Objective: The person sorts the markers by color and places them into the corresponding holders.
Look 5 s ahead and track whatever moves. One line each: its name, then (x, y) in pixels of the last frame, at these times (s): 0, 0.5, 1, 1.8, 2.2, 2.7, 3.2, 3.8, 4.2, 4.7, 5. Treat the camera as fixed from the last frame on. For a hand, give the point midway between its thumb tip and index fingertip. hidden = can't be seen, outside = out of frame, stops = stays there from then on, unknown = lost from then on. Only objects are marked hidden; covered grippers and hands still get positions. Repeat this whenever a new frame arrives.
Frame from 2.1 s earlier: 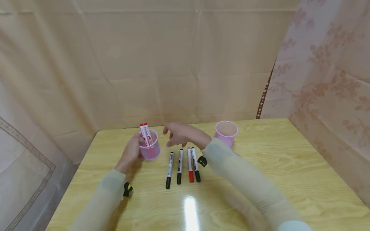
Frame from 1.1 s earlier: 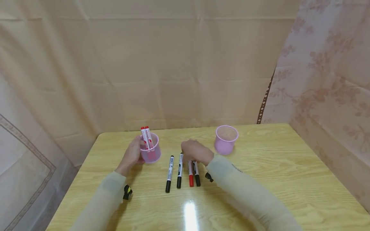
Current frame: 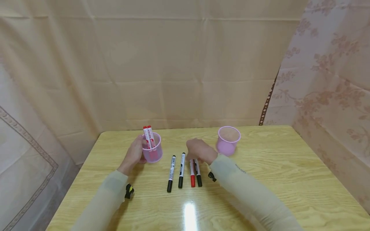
white marker with red cap: (192, 170) (192, 170) (190, 170) (191, 169) (191, 168) (194, 166) (195, 164) (194, 158) (186, 155) (173, 151) (173, 151)
white marker with black cap: (198, 170) (198, 170) (198, 170) (198, 170) (207, 170) hidden hidden (215, 167) (215, 167) hidden hidden
right hand: (190, 158) (191, 161) (189, 160) (189, 161) (189, 162) (190, 159) (189, 155) (188, 151) (180, 146) (169, 139) (167, 141)

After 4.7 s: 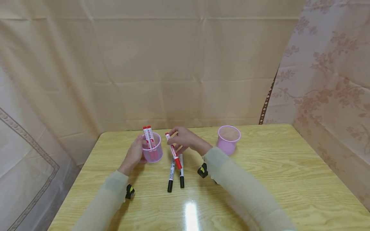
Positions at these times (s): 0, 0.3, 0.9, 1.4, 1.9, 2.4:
white marker with red cap: (173, 151) (173, 152) (172, 153) (169, 151) (164, 148) (158, 139)
right hand: (169, 140) (168, 141) (165, 143) (160, 142) (157, 137) (153, 128)

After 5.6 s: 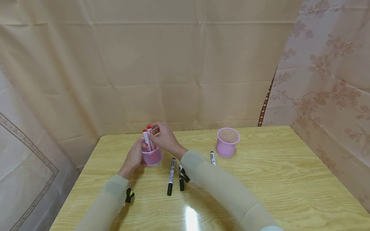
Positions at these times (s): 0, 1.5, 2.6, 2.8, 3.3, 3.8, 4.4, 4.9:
right hand: (150, 132) (150, 135) (149, 138) (151, 138) (154, 141) (155, 146) stops

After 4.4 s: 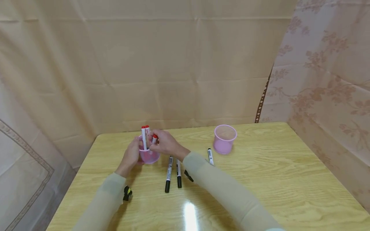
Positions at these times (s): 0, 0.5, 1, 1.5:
right hand: (152, 144) (152, 144) (150, 141) (154, 134)

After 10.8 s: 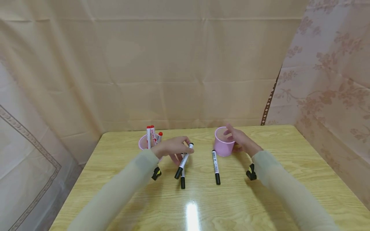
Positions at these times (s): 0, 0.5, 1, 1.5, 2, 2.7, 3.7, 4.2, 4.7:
white marker with black cap: (184, 160) (196, 146) (206, 135) (217, 133) (218, 124) (222, 124) (221, 130) (220, 135) (224, 138)
left hand: (193, 150) (203, 134) (210, 123) (220, 122) (218, 111) (224, 112) (222, 120) (224, 127) (223, 133)

